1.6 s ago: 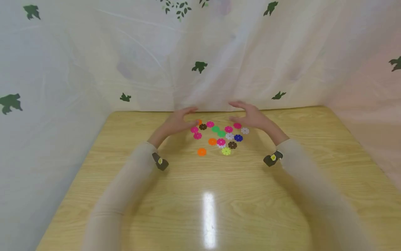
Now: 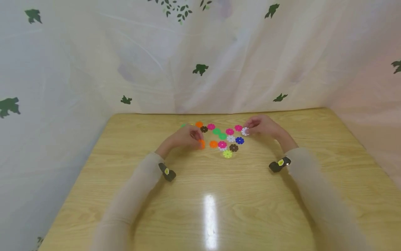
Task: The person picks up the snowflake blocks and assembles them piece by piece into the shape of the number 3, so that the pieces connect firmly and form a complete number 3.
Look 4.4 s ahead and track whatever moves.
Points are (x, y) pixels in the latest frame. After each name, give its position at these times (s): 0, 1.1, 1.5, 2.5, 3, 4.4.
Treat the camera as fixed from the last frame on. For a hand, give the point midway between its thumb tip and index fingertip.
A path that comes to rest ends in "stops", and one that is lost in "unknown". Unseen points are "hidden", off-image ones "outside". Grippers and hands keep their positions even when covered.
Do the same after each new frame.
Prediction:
orange snowflake block: (203, 144) (210, 117) (211, 119) (208, 119) (206, 118) (205, 117)
white snowflake block: (245, 131) (220, 117) (219, 118) (214, 119) stops
left hand: (203, 144) (209, 116) (211, 118) (208, 118) stops
right hand: (245, 130) (222, 118) (220, 118) (215, 120) (232, 124) (239, 139)

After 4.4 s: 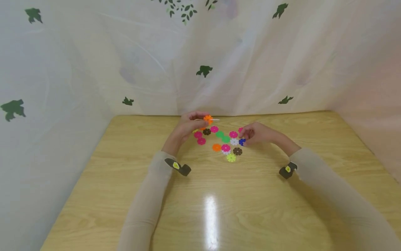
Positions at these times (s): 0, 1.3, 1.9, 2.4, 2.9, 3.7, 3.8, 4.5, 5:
orange snowflake block: (208, 119) (207, 117) (208, 119) (207, 119) (208, 120) (210, 134) (210, 134) (208, 132) (207, 131)
white snowflake block: (216, 120) (214, 117) (215, 119) (214, 120) (215, 122) (216, 128) (215, 128) (211, 125) (210, 124)
blue snowflake block: (242, 142) (226, 117) (221, 118) (221, 120) (222, 120) (218, 123) (218, 123) (213, 119) (212, 118)
left hand: (209, 120) (208, 118) (209, 120) (211, 119) (212, 120) (217, 125) (217, 125) (212, 120) (211, 120)
right hand: (243, 142) (227, 117) (224, 117) (223, 119) (223, 118) (219, 121) (219, 121) (227, 121) (234, 138)

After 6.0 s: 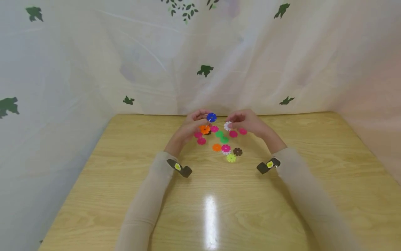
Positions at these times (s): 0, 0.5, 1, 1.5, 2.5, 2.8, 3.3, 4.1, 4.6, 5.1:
white snowflake block: (228, 126) (221, 118) (220, 118) (218, 117) (215, 116) (215, 117) (215, 118) (214, 117) stops
right hand: (228, 124) (224, 117) (222, 118) (221, 118) (223, 123) (233, 138) (238, 150) (238, 151) (239, 154) (236, 144)

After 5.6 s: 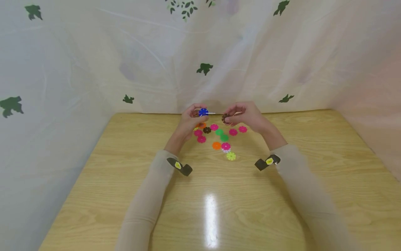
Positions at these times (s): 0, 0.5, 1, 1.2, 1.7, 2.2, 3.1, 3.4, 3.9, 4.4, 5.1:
orange snowflake block: (199, 125) (199, 125) (198, 125) (199, 125) hidden hidden hidden hidden (203, 134) (202, 137) (203, 138)
blue snowflake block: (204, 112) (203, 112) (203, 111) (203, 111) (202, 110) (203, 111) (203, 111) (205, 111) (206, 123) (202, 125) (202, 126)
brown snowflake block: (225, 119) (220, 112) (218, 112) (218, 112) (217, 112) (217, 114) (216, 113) (218, 112) (216, 114) (209, 112) (208, 113)
right hand: (226, 117) (223, 110) (221, 110) (221, 111) (220, 110) (219, 112) (218, 112) (220, 111) (219, 110) (222, 119) (226, 146)

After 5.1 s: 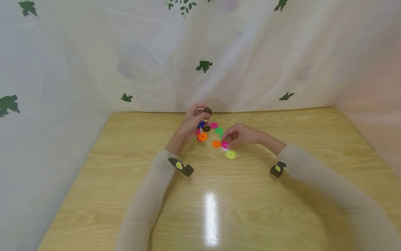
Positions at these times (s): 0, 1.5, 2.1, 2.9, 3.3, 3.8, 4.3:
pink snowflake block: (225, 144) (217, 112) (216, 112) (216, 114) (210, 110) stops
right hand: (226, 145) (217, 112) (216, 112) (216, 113) (218, 113) (226, 148) (229, 156)

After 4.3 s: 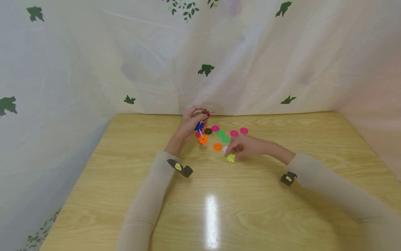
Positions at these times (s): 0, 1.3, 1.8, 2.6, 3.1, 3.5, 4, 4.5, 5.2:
orange snowflake block: (203, 139) (209, 142) (211, 143) (212, 144) (210, 145) (207, 143) (211, 142) (211, 146) (219, 151)
white snowflake block: (200, 132) (205, 136) (207, 137) (208, 139) (207, 138) (204, 137) (208, 136) (207, 141) (213, 149)
blue snowflake block: (199, 127) (203, 130) (204, 131) (206, 132) (205, 131) (203, 130) (205, 130) (204, 135) (208, 144)
brown snowflake block: (206, 114) (208, 116) (209, 117) (210, 118) (211, 118) (209, 117) (210, 116) (206, 121) (206, 130)
yellow snowflake block: (231, 158) (229, 119) (226, 113) (225, 112) (224, 114) (224, 115) (223, 113) (219, 118) (214, 122)
left hand: (207, 113) (209, 115) (211, 117) (213, 117) (213, 118) (213, 117) (213, 117) (216, 121) (214, 121)
right hand: (231, 158) (228, 117) (227, 112) (228, 112) (225, 112) (225, 113) (225, 111) (221, 117) (220, 122)

